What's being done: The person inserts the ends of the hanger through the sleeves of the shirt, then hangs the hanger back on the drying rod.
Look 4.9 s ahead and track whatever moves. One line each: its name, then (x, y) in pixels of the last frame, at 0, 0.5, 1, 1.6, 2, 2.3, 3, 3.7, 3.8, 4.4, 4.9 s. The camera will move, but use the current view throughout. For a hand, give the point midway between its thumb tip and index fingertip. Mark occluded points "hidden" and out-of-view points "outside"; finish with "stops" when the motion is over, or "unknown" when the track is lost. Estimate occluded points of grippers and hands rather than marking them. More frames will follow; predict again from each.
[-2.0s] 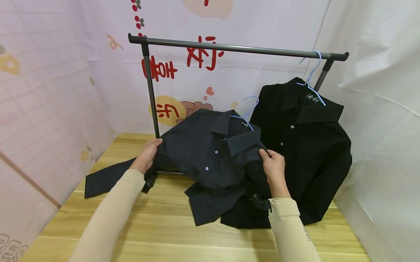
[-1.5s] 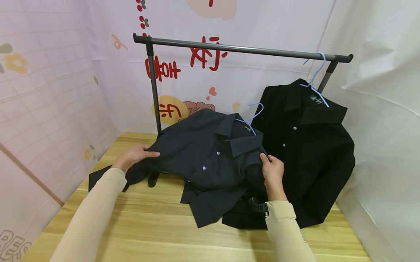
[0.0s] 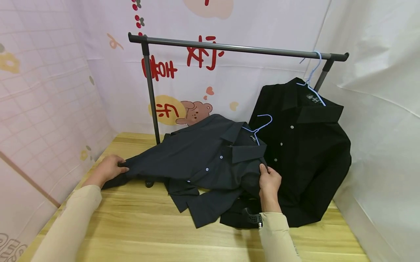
dark navy button-up shirt: (197, 160) (193, 158) (195, 160) (193, 160) (192, 163) (192, 163) (191, 160) (188, 166) stops
left hand: (125, 167) (116, 147) (118, 153) (106, 144) (146, 193) (147, 200) (119, 154) (175, 188) (188, 195) (200, 202) (149, 174)

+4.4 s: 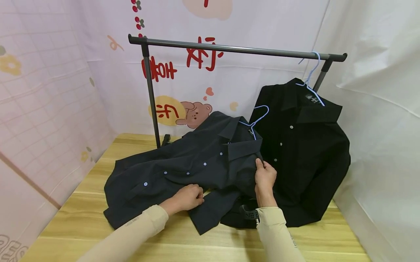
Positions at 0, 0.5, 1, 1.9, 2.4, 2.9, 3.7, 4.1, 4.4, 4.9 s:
dark navy button-up shirt: (189, 167) (190, 169) (190, 173) (195, 174) (195, 174) (197, 173) (193, 170) (194, 173) stops
light blue clothes hanger: (251, 126) (254, 125) (256, 126) (262, 123) stops
left hand: (201, 202) (149, 175) (109, 185) (122, 173) (123, 169) (116, 161) (117, 158) (112, 173) (111, 165) (139, 151)
right hand: (258, 162) (260, 161) (261, 163) (267, 163) (269, 163) (273, 159) stops

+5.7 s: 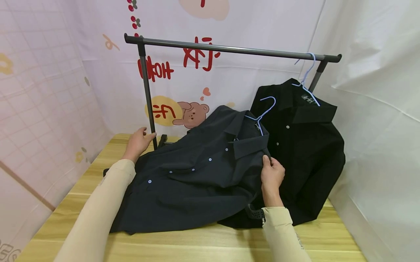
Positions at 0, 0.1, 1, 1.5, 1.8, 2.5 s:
dark navy button-up shirt: (192, 173) (192, 173) (196, 171) (192, 161) (193, 149) hidden
light blue clothes hanger: (257, 120) (257, 120) (234, 100) (213, 76) (205, 59) hidden
left hand: (149, 131) (151, 123) (152, 117) stops
right hand: (266, 158) (265, 158) (258, 139) (247, 115) (242, 100) unknown

